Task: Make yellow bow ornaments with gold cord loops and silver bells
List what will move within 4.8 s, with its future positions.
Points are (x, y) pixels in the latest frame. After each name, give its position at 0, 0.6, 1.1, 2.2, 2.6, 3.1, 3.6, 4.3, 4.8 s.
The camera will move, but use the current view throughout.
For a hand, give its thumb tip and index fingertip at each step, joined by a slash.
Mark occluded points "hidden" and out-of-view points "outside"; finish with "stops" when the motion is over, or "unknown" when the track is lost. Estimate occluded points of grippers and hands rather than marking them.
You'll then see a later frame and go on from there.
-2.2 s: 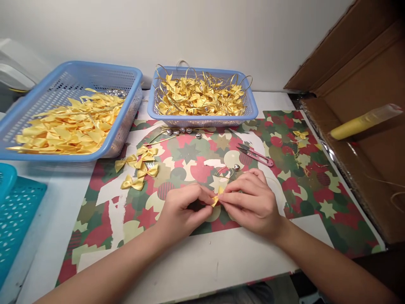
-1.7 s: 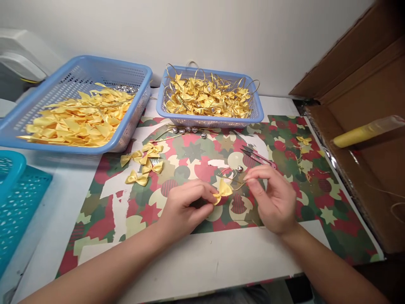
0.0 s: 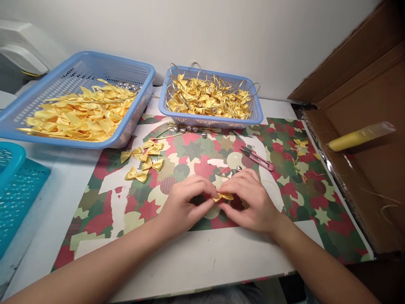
left hand: (215, 196)/(218, 202) (216, 194)/(219, 195) (220, 196)/(221, 193) (221, 196)/(216, 197) (219, 194)/(216, 196) (219, 192)/(215, 193) (216, 196)/(216, 197) (217, 197)/(216, 197) (215, 198)/(219, 201)
right hand: (223, 199)/(220, 196) (228, 191)/(229, 194) (225, 189)/(225, 196) (226, 189)/(226, 196) (227, 189)/(225, 196) (226, 190)/(226, 198) (230, 192)/(226, 196) (226, 200)/(225, 200) (228, 193)/(225, 200)

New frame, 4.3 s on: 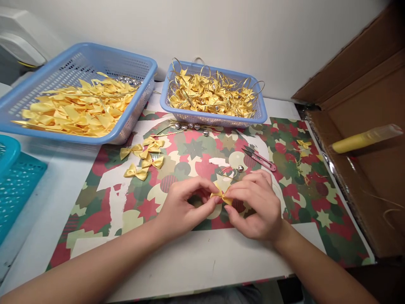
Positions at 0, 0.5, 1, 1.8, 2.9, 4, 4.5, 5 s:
yellow ribbon bow: (221, 196) (222, 197) (224, 195) (217, 182) (192, 174) (186, 168) stops
thin gold cord: (221, 192) (223, 192) (240, 185) (250, 187) hidden hidden (219, 199) (223, 200)
left hand: (218, 197)/(218, 197) (217, 198)/(221, 201) (215, 194)/(217, 196) (209, 186)/(210, 185) (199, 178)/(201, 179) (214, 180)/(203, 202) (210, 177)/(215, 183) (230, 204)/(227, 209)
right hand: (228, 201)/(227, 200) (230, 193)/(227, 200) (259, 176)/(255, 182) (252, 176)/(255, 182) (219, 172)/(221, 177) (224, 188)/(222, 181) (229, 191)/(228, 198) (228, 192)/(227, 200)

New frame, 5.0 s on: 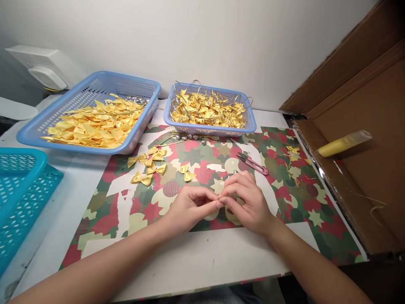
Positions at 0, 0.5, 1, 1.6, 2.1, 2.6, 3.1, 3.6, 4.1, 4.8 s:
left hand: (225, 203)/(223, 209) (219, 195)/(216, 204) (216, 195)/(214, 205) (211, 201)/(207, 214) (212, 196)/(209, 209) (214, 196)/(210, 208) (211, 191)/(207, 203) (212, 191)/(208, 204) (212, 190)/(206, 202) (211, 190)/(206, 200)
right hand: (223, 193)/(222, 200) (218, 198)/(223, 200) (219, 197)/(224, 204) (219, 197)/(223, 204) (221, 195)/(221, 200) (219, 200)/(221, 204) (225, 206)/(228, 208) (223, 202)/(224, 209) (225, 202)/(227, 202) (213, 199)/(214, 204)

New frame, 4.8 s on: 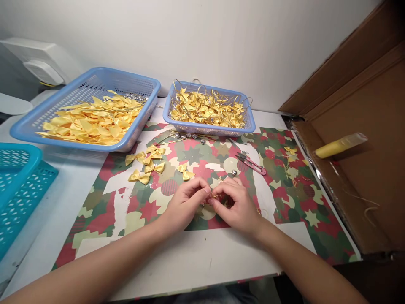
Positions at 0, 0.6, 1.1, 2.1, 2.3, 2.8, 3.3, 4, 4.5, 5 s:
thin gold cord: (212, 198) (209, 196) (211, 195) (218, 197) (219, 197) (217, 202) (221, 207) (221, 207) (221, 203) (216, 193)
left hand: (210, 189)/(205, 199) (206, 185)/(201, 196) (209, 187)/(204, 197) (208, 187)/(201, 198) (207, 188)/(200, 199) (210, 195)/(213, 196) (221, 205)/(207, 222) (217, 204)/(204, 220) (213, 196)/(202, 213) (209, 184)/(211, 197)
right hand: (211, 199)/(212, 203) (214, 205)/(214, 208) (215, 205)/(216, 200) (232, 200)/(231, 209) (235, 200)/(235, 210) (234, 205)/(234, 211) (228, 207)/(230, 213) (231, 208)/(234, 215) (242, 168)/(246, 163) (257, 156)/(254, 164)

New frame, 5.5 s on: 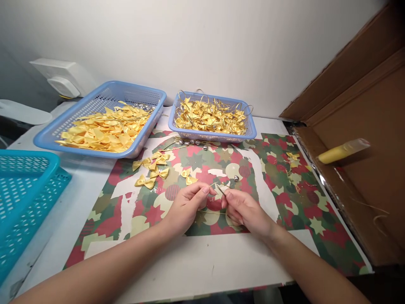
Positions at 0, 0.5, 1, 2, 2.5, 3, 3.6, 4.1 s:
thin gold cord: (214, 194) (218, 199) (220, 200) (222, 204) (220, 236) (248, 226) (258, 205) (249, 188)
pink thread snips: (226, 195) (228, 196) (254, 167) stops
left hand: (210, 186)/(212, 198) (216, 190)/(217, 204) (214, 190)/(215, 205) (223, 204)/(219, 220) (226, 289)/outside unknown
right hand: (226, 191)/(225, 208) (229, 187)/(224, 207) (248, 169)/(251, 169) (225, 200)/(223, 207) (223, 224)/(218, 262) (271, 176)/(276, 197) (316, 151)/(319, 170) (317, 166)/(318, 186)

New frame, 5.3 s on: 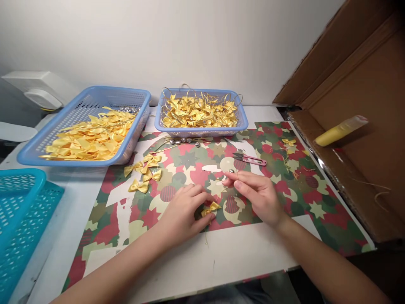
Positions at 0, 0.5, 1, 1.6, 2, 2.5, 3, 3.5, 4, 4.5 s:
yellow ribbon bow: (210, 209) (202, 201) (210, 195) (171, 170) (145, 163) (125, 151) (132, 153) (205, 197) (205, 195) (207, 194)
thin gold cord: (221, 185) (218, 200) (203, 219) (205, 197) (218, 163) (224, 150) (213, 158) (213, 198) (219, 193) (207, 218)
left hand: (212, 212)/(214, 205) (208, 203)/(205, 202) (209, 200)/(212, 192) (172, 163)/(172, 167) (139, 148)/(139, 153) (118, 140)/(116, 146) (135, 155)/(137, 161) (208, 202)/(211, 206) (212, 201)/(214, 200) (207, 199)/(206, 188)
right hand: (235, 182)/(224, 175) (242, 173)/(229, 170) (221, 194)/(213, 209) (230, 199)/(224, 215) (321, 163)/(326, 190) (363, 146)/(359, 164) (302, 161)/(299, 168) (213, 207)/(210, 199) (224, 190)/(223, 196) (218, 198)/(211, 199)

